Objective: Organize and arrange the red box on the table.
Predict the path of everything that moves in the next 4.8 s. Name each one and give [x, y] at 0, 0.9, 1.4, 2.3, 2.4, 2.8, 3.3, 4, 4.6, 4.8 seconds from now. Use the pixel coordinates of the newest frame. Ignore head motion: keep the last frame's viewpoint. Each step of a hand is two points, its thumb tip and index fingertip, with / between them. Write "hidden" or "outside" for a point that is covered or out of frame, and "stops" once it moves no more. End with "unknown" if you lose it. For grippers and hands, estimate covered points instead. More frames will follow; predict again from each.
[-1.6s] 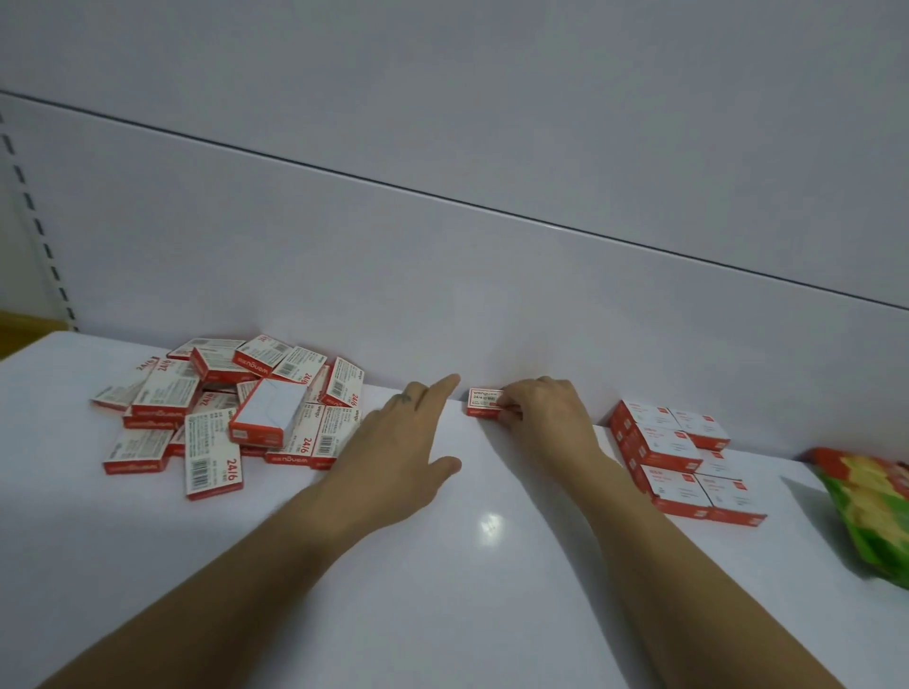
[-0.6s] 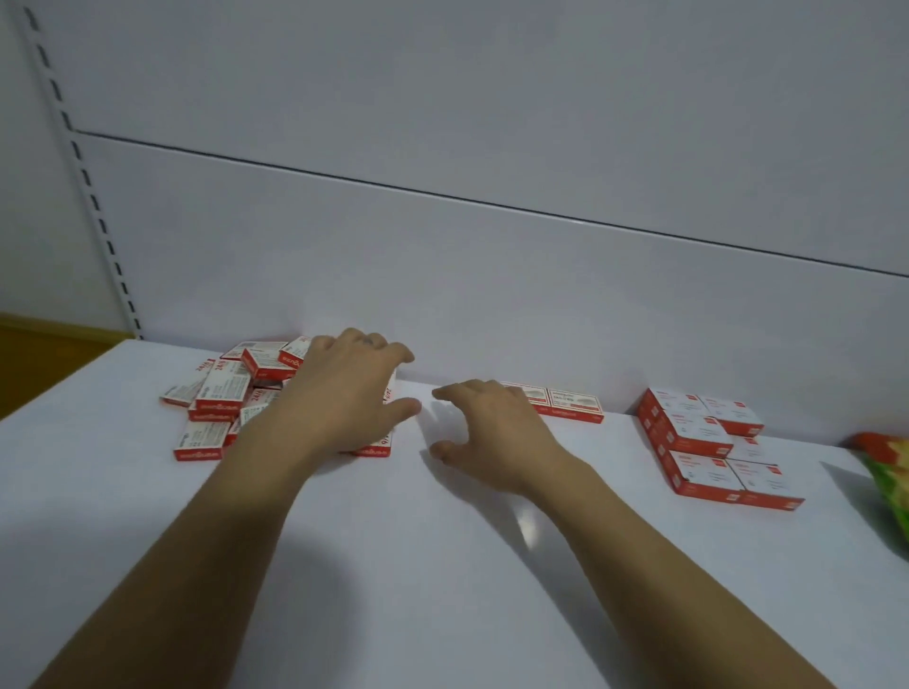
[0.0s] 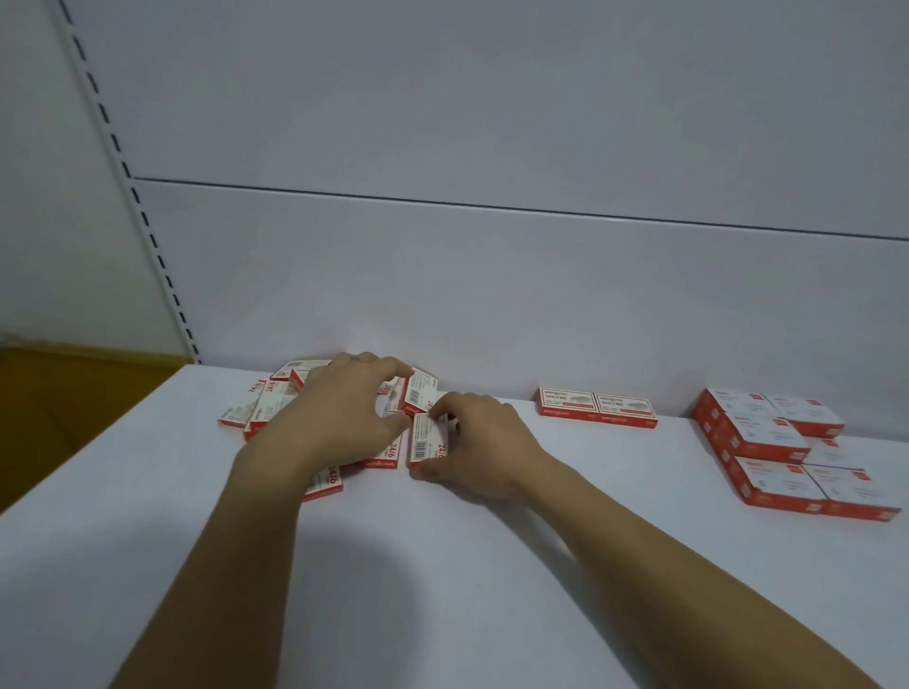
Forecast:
small red and white staple box: [429, 440] [562, 467] [561, 450] [593, 448] [590, 445] [580, 432] [590, 435] [574, 438] [578, 443] [576, 428]
left hand: [411, 405]/[417, 356] [554, 452]/[553, 443] [556, 447]/[540, 439] [598, 478]/[587, 427] [590, 475]/[578, 427] [573, 462]/[566, 399] [584, 469]/[590, 407] [559, 458]/[550, 406] [548, 469]/[541, 408] [547, 463]/[544, 417]
right hand: [409, 468]/[426, 416] [551, 509]/[553, 415] [556, 480]/[570, 430] [594, 441]/[567, 415] [600, 438]/[570, 415] [600, 439]/[581, 417] [606, 426]/[571, 410] [582, 461]/[580, 407] [581, 455]/[577, 428] [585, 442]/[577, 420]

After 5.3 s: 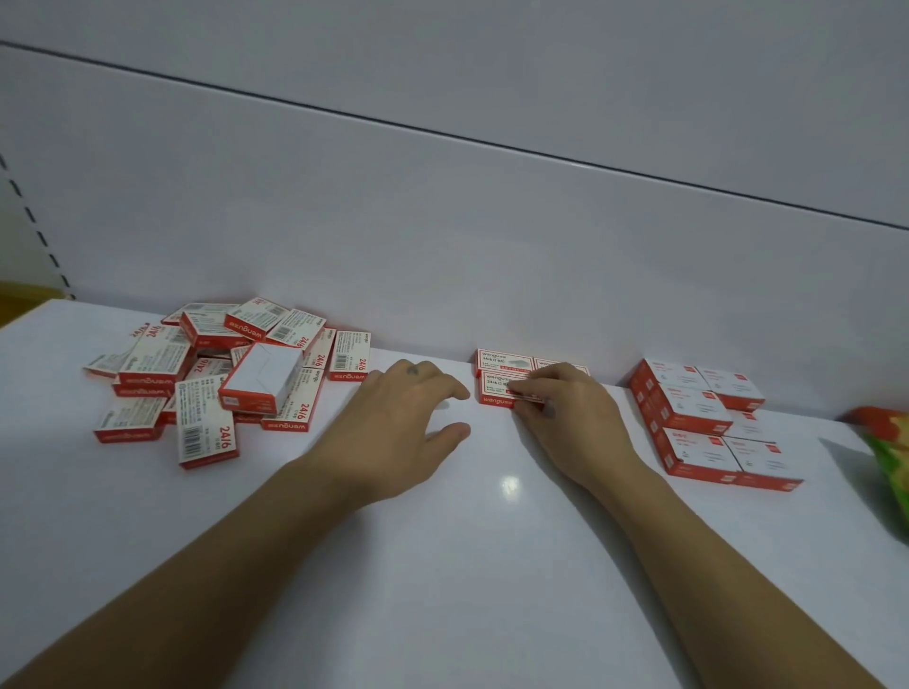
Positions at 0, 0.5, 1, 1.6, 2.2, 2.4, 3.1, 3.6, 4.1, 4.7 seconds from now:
small red and white staple box: [351, 355] [351, 355] [351, 355] [350, 356] [361, 352] [381, 361] [452, 390] [453, 390] [459, 385] [471, 394]
left hand: [473, 412]/[478, 378] [459, 407]/[459, 376] [460, 409]/[457, 380] [332, 335]/[335, 285] [329, 337]/[348, 296] [354, 347]/[369, 307] [446, 414]/[446, 355] [461, 415]/[456, 379] [469, 411]/[461, 359] [456, 374]/[480, 343]
right hand: [520, 396]/[510, 379] [518, 395]/[508, 381] [513, 401]/[503, 383] [342, 379]/[352, 329] [345, 366]/[371, 349] [362, 367]/[386, 321] [469, 414]/[471, 349] [439, 397]/[452, 369] [497, 388]/[468, 361] [453, 417]/[456, 347]

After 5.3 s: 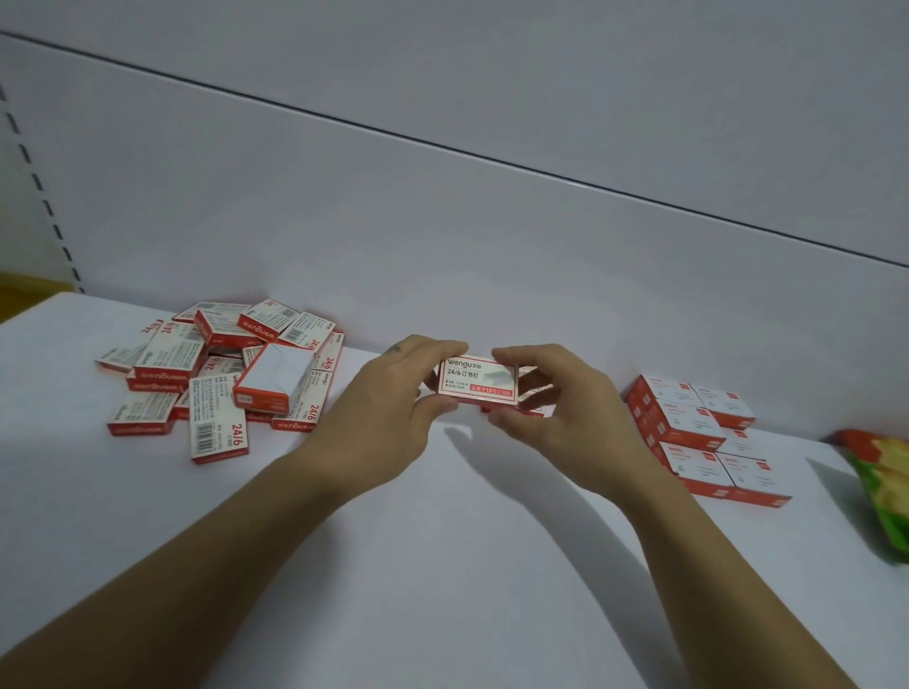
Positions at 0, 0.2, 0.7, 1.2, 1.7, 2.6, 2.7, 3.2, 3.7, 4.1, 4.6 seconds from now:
small red and white staple box: [479, 381] [491, 384] [575, 414] stops
small red and white staple box: [307, 401] [307, 401] [307, 401] [307, 401] [307, 401] [339, 409] [351, 406] [493, 405] [631, 431] [630, 434] [621, 418]
left hand: [452, 393]/[468, 338] [468, 402]/[475, 336] [494, 437]/[498, 391] [499, 434]/[502, 386] [368, 414]/[367, 327] [302, 463]/[278, 375] [322, 455]/[305, 362] [481, 448]/[469, 376] [610, 456]/[610, 416] [626, 467]/[607, 416] [591, 418]/[584, 377]
right hand: [490, 412]/[491, 357] [505, 401]/[500, 357] [581, 421]/[578, 407] [567, 414]/[563, 391] [386, 411]/[396, 346] [323, 427]/[332, 387] [355, 428]/[343, 376] [507, 422]/[482, 342] [613, 446]/[621, 400] [631, 432]/[598, 422] [629, 423]/[623, 430]

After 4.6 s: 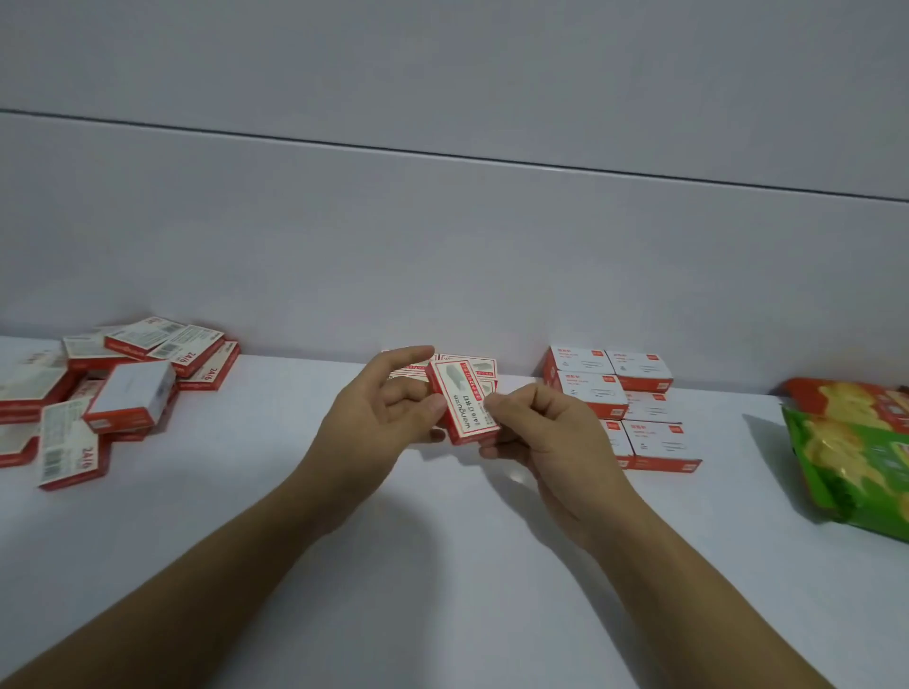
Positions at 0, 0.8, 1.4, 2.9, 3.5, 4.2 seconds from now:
small red and white staple box: [463, 398] [454, 413] [407, 413] hidden [400, 356] [400, 356]
small red and white staple box: [70, 443] [70, 443] [70, 443] [70, 443] [68, 437] [108, 458]
left hand: [442, 401]/[438, 358] [449, 440]/[444, 387] [405, 434]/[404, 378] [337, 386]/[322, 335] outside [25, 491]/[1, 414]
right hand: [488, 402]/[484, 409] [496, 397]/[476, 388] [424, 424]/[419, 384] [332, 361]/[338, 309] outside/[20, 421] [87, 487]/[71, 430]

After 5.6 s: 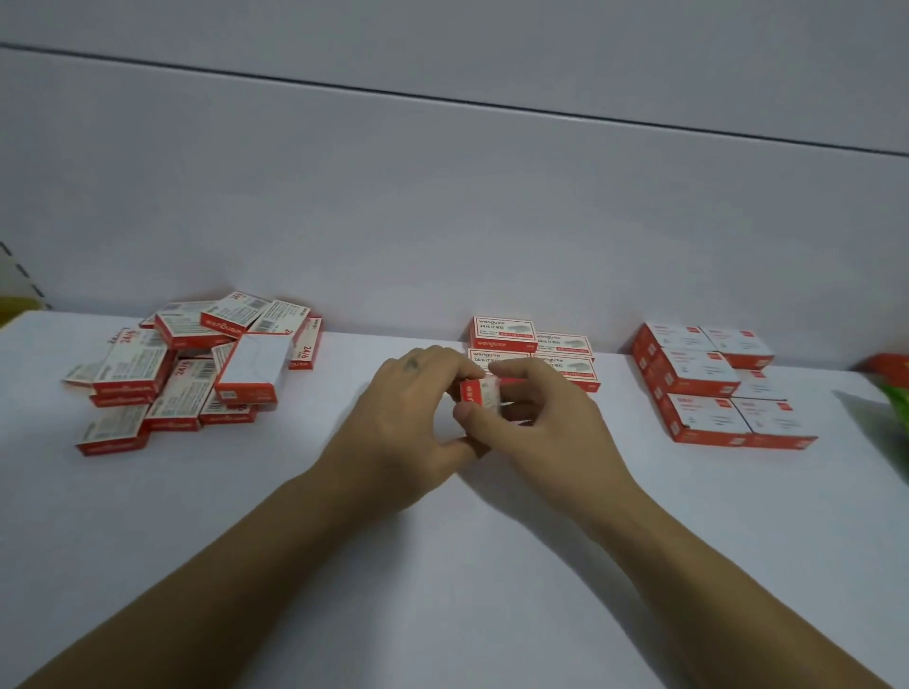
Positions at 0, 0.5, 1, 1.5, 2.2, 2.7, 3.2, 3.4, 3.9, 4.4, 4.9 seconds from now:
small red and white staple box: [480, 393] [478, 380] [490, 387] [468, 385] [562, 342] stops
left hand: [493, 429]/[483, 378] [478, 408]/[471, 352] [490, 420]/[494, 360] [468, 414]/[468, 350] [490, 411]/[482, 339] [497, 424]/[490, 369] [458, 393]/[450, 344] [395, 368]/[382, 323] [93, 404]/[49, 337] [30, 428]/outside [107, 383]/[75, 307]
right hand: [458, 407]/[478, 370] [512, 390]/[488, 374] [501, 380]/[474, 365] [491, 399]/[486, 352] [580, 356]/[563, 316] [585, 343]/[574, 336] [534, 325]/[548, 277] [428, 318]/[434, 260] [130, 383]/[125, 316] [123, 392]/[101, 346] [117, 416]/[104, 303]

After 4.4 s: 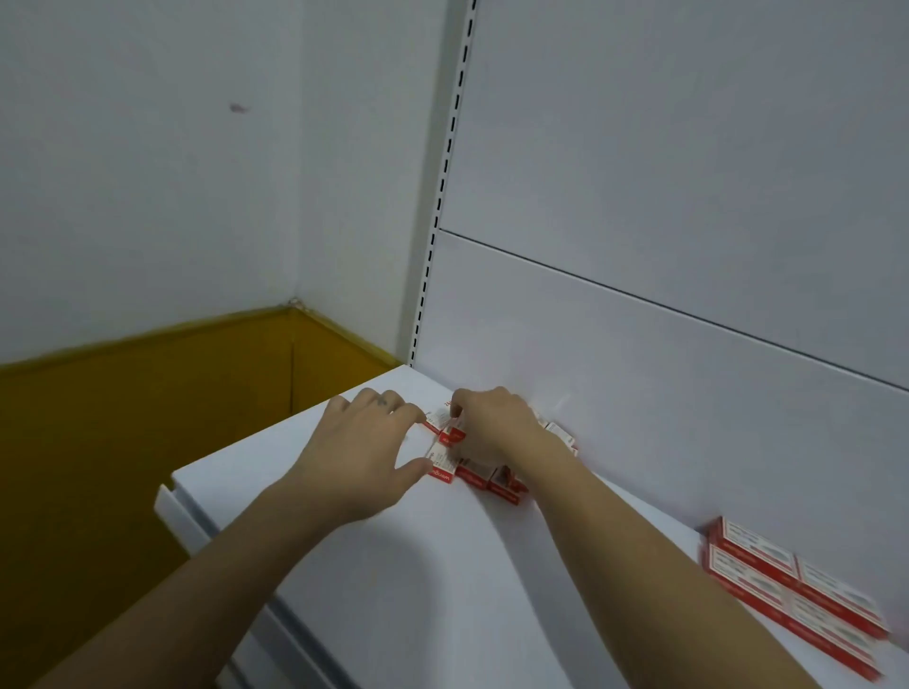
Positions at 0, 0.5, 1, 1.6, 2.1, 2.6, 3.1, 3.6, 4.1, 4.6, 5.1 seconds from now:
small red and white staple box: [501, 421] [501, 421] [690, 497] [691, 550] [682, 569] [701, 544] [702, 554] [750, 568] [750, 567] [755, 570] [742, 567]
left hand: [443, 446]/[432, 398] [492, 442]/[487, 391] [677, 517]/[695, 452] [684, 567]/[696, 518] [681, 520]/[679, 509] [697, 557]/[701, 509] [692, 560]/[697, 502] [710, 606]/[713, 539] [703, 606]/[703, 547] [753, 588]/[745, 553] [763, 568]/[751, 558]
right hand: [455, 443]/[453, 409] [479, 461]/[493, 392] [721, 493]/[679, 468] [731, 558]/[718, 536] [669, 588]/[675, 531] [732, 559]/[716, 543] [716, 582]/[726, 537] [776, 592]/[765, 560] [766, 593]/[758, 562] [853, 648]/[839, 613] [823, 628]/[847, 607]

